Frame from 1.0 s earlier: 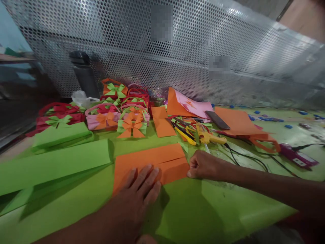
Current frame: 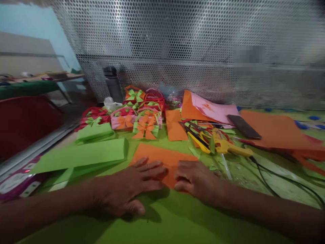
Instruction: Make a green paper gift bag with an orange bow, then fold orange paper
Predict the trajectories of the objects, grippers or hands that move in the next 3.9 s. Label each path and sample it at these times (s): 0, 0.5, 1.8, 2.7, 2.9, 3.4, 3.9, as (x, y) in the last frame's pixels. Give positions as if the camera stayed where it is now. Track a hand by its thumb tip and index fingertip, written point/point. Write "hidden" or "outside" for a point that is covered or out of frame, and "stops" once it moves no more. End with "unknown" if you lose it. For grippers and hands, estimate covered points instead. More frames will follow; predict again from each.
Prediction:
left hand: (149, 220)/(168, 186) (164, 176)/(157, 184) (143, 176)/(124, 184) (126, 176)/(106, 185) (147, 162)/(136, 168) (168, 189)/(166, 174) (177, 215)/(174, 171)
right hand: (174, 184)/(177, 183) (181, 182)/(179, 186) (176, 185)/(180, 188) (176, 184)/(180, 187) (179, 174)/(179, 177) (180, 175)/(175, 160) (183, 168)/(179, 161)

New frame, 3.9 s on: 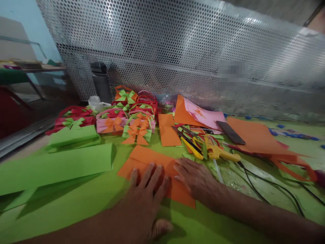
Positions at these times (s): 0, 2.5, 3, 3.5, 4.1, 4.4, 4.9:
orange paper sheet: (158, 174) (157, 187) (151, 196) (148, 175) (155, 177) (152, 183) (152, 182)
left hand: (172, 233)/(169, 181) (132, 191)/(131, 194) (108, 211)/(124, 205) unknown
right hand: (178, 176)/(173, 169) (185, 172)/(179, 171) (192, 202)/(188, 207) (186, 174)/(178, 165) (183, 171)/(188, 145) (181, 178)/(171, 170) (181, 178)/(174, 181)

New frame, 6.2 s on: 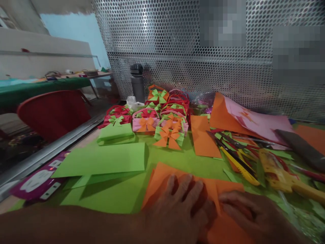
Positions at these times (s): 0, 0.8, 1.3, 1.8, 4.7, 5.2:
orange paper sheet: (193, 205) (195, 208) (203, 199) (197, 209) (192, 199) (192, 203)
left hand: (207, 229)/(212, 205) (182, 162)/(174, 143) (172, 171)/(165, 175) (152, 217)/(147, 215) (217, 231)/(208, 189) (206, 217)/(207, 195)
right hand: (222, 203)/(218, 208) (225, 209)/(222, 212) (240, 208)/(240, 212) outside unknown

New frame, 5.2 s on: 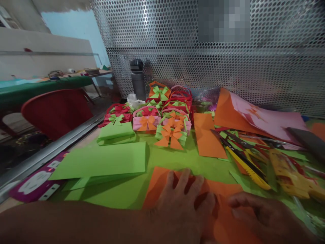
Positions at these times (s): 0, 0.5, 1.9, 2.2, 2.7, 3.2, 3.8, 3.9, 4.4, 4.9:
orange paper sheet: (196, 207) (195, 209) (191, 200) (190, 200) (187, 200) (186, 200) (189, 201) (188, 201) (187, 202) (190, 201)
left hand: (211, 223)/(211, 198) outside/(213, 196) (210, 241)/(209, 196) (212, 243)/(209, 197) (201, 233)/(216, 206) (204, 242)/(214, 204) (190, 215)/(212, 201) (187, 209)/(211, 200) (197, 222)/(208, 204) (194, 227)/(209, 206)

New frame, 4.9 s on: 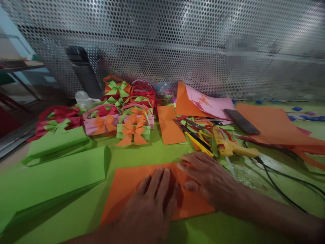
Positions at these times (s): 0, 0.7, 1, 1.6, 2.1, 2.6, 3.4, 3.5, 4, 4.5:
orange paper sheet: (157, 192) (159, 192) (159, 192) (157, 192) (156, 189) (155, 189) (153, 179) (153, 178) (156, 179) (155, 177)
left hand: (162, 213)/(175, 189) outside/(178, 186) outside/(177, 185) outside/(179, 186) outside/(185, 191) outside/(183, 193) outside/(178, 184) outside/(178, 184) outside/(172, 204) outside/(164, 201)
right hand: (184, 183)/(177, 170) (162, 161)/(158, 166) (160, 163)/(155, 167) (178, 166)/(175, 163) (176, 164)/(175, 161) (176, 165)/(175, 161) (183, 239)/(179, 198) (185, 240)/(178, 196) outside/(179, 198) (201, 160)/(204, 166)

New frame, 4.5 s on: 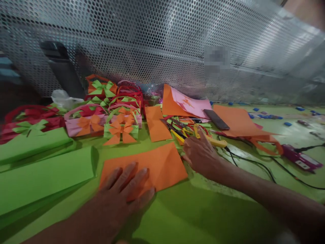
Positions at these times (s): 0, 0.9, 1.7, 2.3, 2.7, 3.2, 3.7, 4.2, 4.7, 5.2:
orange paper sheet: (144, 171) (143, 174) (141, 175) (143, 173) (153, 171) (154, 169) (154, 167) (155, 168) stops
left hand: (140, 237)/(153, 191) outside/(155, 192) outside/(152, 196) outside/(151, 195) (138, 242)/(160, 191) (119, 217)/(139, 185) (163, 184)/(157, 190) (167, 191)/(156, 191) (142, 189)/(124, 195) (116, 184)/(93, 203)
right hand: (184, 153)/(187, 158) (160, 188)/(163, 195) (175, 186)/(182, 189) (198, 175)/(204, 181) (173, 184)/(175, 187) (172, 183)/(172, 186) (175, 180)/(174, 186) (174, 180)/(172, 186) (171, 185)/(173, 187) (171, 182)/(173, 186)

